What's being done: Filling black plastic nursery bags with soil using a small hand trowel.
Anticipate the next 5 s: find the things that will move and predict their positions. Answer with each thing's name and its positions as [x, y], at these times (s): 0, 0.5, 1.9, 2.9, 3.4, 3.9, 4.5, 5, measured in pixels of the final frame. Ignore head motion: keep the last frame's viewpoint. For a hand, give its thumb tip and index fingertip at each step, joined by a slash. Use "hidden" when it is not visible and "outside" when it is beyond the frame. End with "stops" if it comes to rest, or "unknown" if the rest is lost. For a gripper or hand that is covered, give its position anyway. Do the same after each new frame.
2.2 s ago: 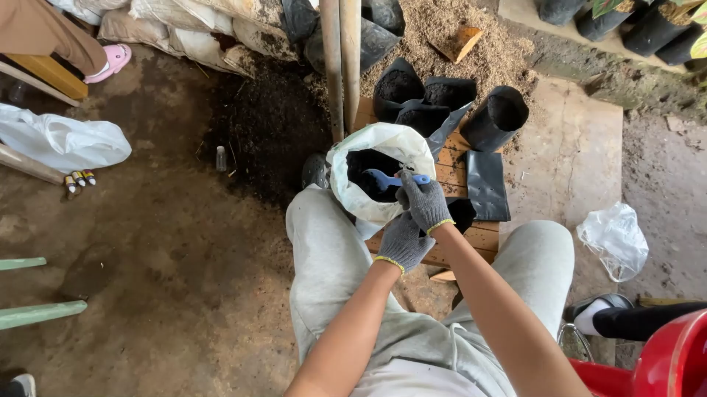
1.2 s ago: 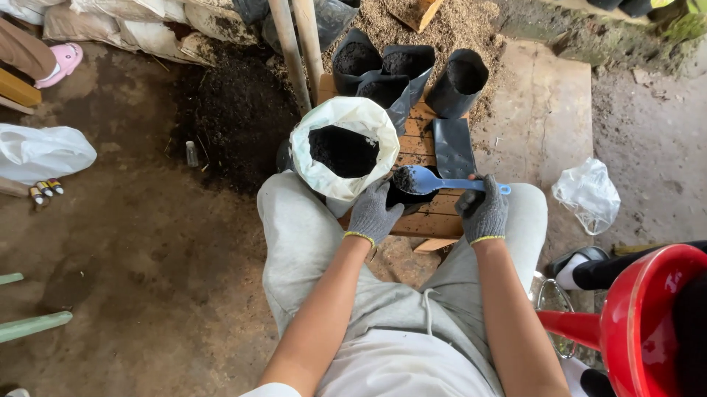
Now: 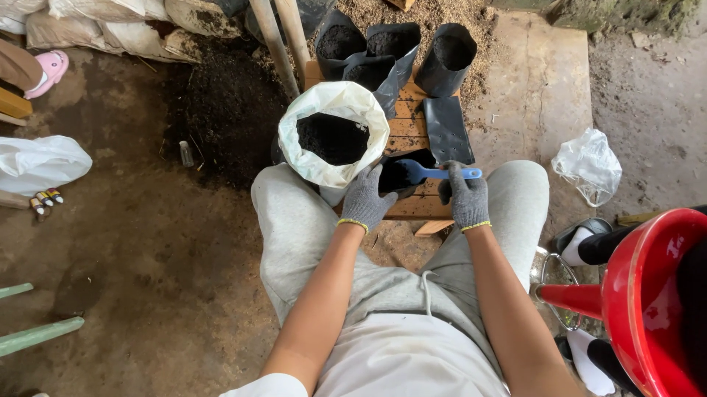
left hand: [397, 195]/[381, 166] [398, 193]/[382, 164] [398, 195]/[382, 167] [397, 200]/[391, 193] [394, 195]/[380, 172] [396, 199]/[390, 186] [403, 195]/[393, 191] [404, 189]/[402, 184]
right hand: [448, 164]/[438, 168] [444, 171]/[438, 172] [433, 163]/[429, 164] [445, 154]/[443, 157] [430, 164]/[429, 164] [427, 168]/[426, 170] [441, 163]/[441, 164] [451, 160]/[446, 163]

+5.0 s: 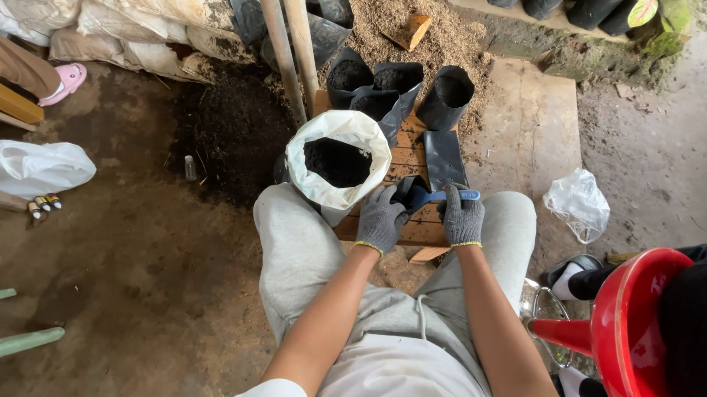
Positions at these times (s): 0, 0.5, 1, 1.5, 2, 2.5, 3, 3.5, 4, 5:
blue plastic hand trowel: [439, 196] [450, 194] [376, 155] [351, 151] [379, 157] [383, 151] [398, 149] [444, 190] [448, 203] [442, 206]
black plastic nursery bag: [408, 195] [401, 201] [394, 207] [394, 210] [397, 208] [398, 205] [402, 198] stops
left hand: [404, 212]/[401, 207] [395, 214]/[379, 195] [390, 209]/[380, 206] [391, 214]/[382, 198] [392, 211]/[384, 197] [395, 214]/[390, 207] [400, 219]/[392, 213] [398, 214]/[384, 193] [400, 220]/[385, 194] [398, 223]/[391, 208]
right hand: [449, 188]/[444, 190] [471, 186]/[467, 190] [376, 161]/[372, 163] [348, 129]/[350, 149] [379, 145]/[380, 159] [385, 139]/[381, 150] [412, 137]/[407, 141] [472, 183]/[461, 183] [468, 197]/[460, 200] [444, 201]/[436, 202]

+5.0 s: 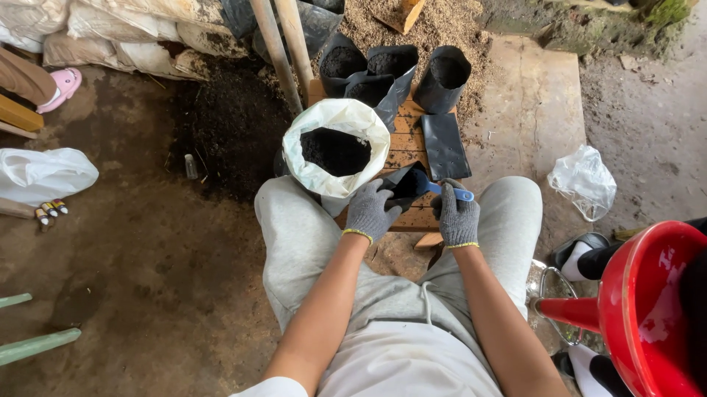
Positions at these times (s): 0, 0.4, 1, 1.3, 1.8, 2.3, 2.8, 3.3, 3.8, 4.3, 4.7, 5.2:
blue plastic hand trowel: [442, 190] [440, 191] [424, 193] [422, 193] [424, 193] [436, 191] [436, 186] [434, 186] [435, 184] [430, 189] [428, 191] [423, 188]
left hand: [399, 209]/[391, 195] [400, 204]/[384, 182] [399, 202]/[389, 198] [392, 188]/[386, 191] [388, 179]/[381, 186] [385, 180]/[381, 183] [397, 204]/[392, 199] [396, 202]/[390, 198] [395, 203]/[391, 200] [395, 201]/[392, 197] [393, 198]/[383, 184] [388, 196]/[379, 178]
right hand: [444, 184]/[436, 185] [452, 183]/[444, 184] [433, 187]/[430, 186] [429, 184]/[428, 182] [435, 185]/[429, 186] [442, 184]/[440, 189] [445, 177]/[442, 178] [438, 177]/[436, 179] [449, 175]/[442, 176] [442, 182]/[438, 184] [437, 181]/[433, 183] [431, 176]/[430, 178]

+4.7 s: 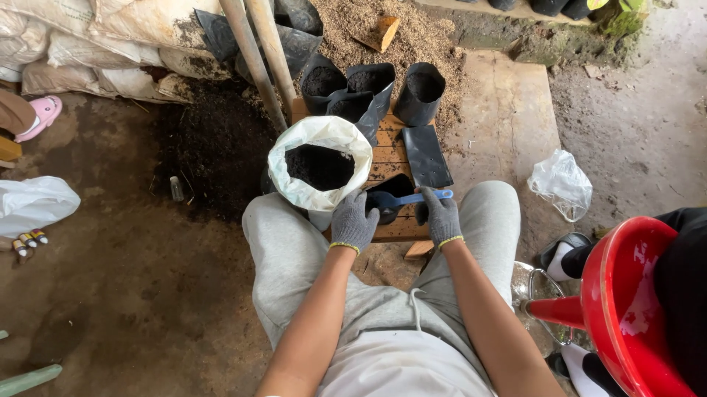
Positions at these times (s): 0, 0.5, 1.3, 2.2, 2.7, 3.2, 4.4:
blue plastic hand trowel: [410, 200] [405, 197] [347, 163] [361, 160] [411, 174] [422, 198] [410, 200]
black plastic nursery bag: [389, 198] [387, 199] [377, 212] [376, 204] [385, 201] stops
left hand: [377, 209]/[367, 195] [372, 207]/[362, 190] [371, 209]/[364, 198] [372, 209]/[365, 197] [362, 203]/[362, 200] [363, 208]/[356, 192] [364, 212]/[359, 189]
right hand: [418, 189]/[414, 192] [412, 186]/[411, 188] [347, 167]/[344, 160] [380, 148]/[368, 152] [446, 163]/[428, 164] [446, 186]/[436, 190] [416, 188]/[417, 199]

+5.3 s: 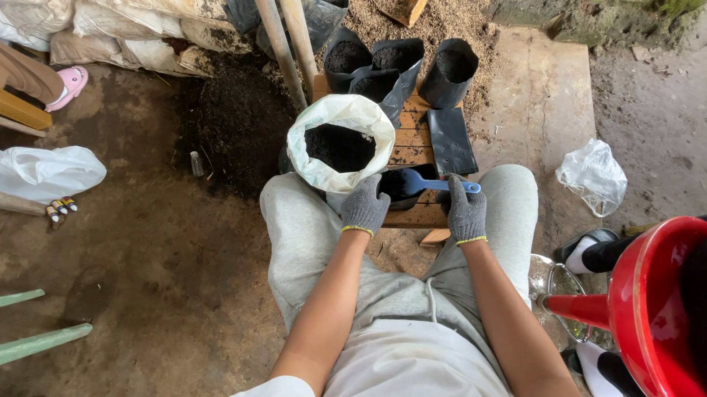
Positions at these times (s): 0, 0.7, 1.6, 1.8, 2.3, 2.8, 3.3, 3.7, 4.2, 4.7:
blue plastic hand trowel: [436, 184] [422, 191] [434, 187] [433, 183] [435, 173] [442, 174] [448, 167] [380, 136] [360, 134] [332, 121]
left hand: [383, 195]/[379, 177] [378, 187]/[380, 177] [391, 185]/[374, 199] [390, 187]/[370, 201] [378, 191]/[373, 200] [380, 190]/[372, 199] [373, 177]/[369, 192] [348, 165]/[343, 173] stops
right hand: [449, 177]/[443, 178] [430, 181]/[428, 182] [446, 178]/[441, 181] [443, 173]/[443, 181] [436, 163]/[435, 167] [447, 164]/[444, 170] [473, 154]/[466, 159] [383, 131]/[384, 139] [354, 123]/[359, 149] [326, 111]/[335, 131]

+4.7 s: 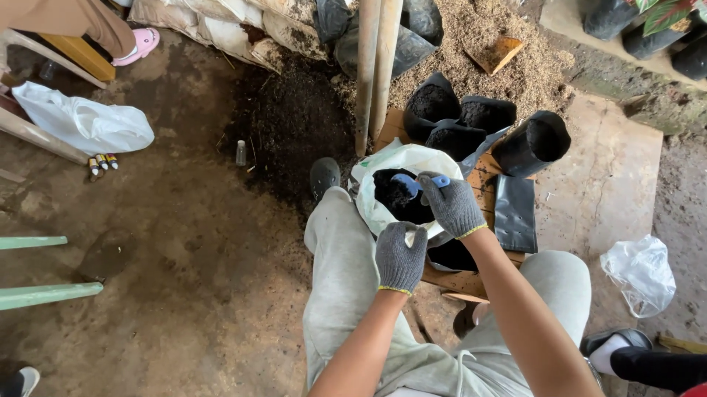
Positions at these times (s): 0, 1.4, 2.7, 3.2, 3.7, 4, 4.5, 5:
blue plastic hand trowel: [420, 184] [507, 229] [513, 272] [521, 276] [520, 273] [501, 273] [510, 271] [509, 260]
black plastic nursery bag: [452, 255] [452, 255] [465, 254] [466, 254] [466, 253] [463, 252] [467, 253] [471, 256]
left hand: [424, 230]/[414, 231] [439, 238]/[433, 241] [441, 245]/[435, 249] [442, 247]/[435, 250] [442, 246]/[436, 249] [440, 246]/[434, 248] [448, 250]/[435, 243] [469, 253]/[452, 235]
right hand: [418, 175]/[418, 193] [549, 228]/[533, 226] [532, 265]/[520, 264] [534, 273]/[526, 269] [534, 272]/[523, 267] [515, 267]/[505, 266] [518, 262]/[511, 262] [520, 250]/[514, 253]

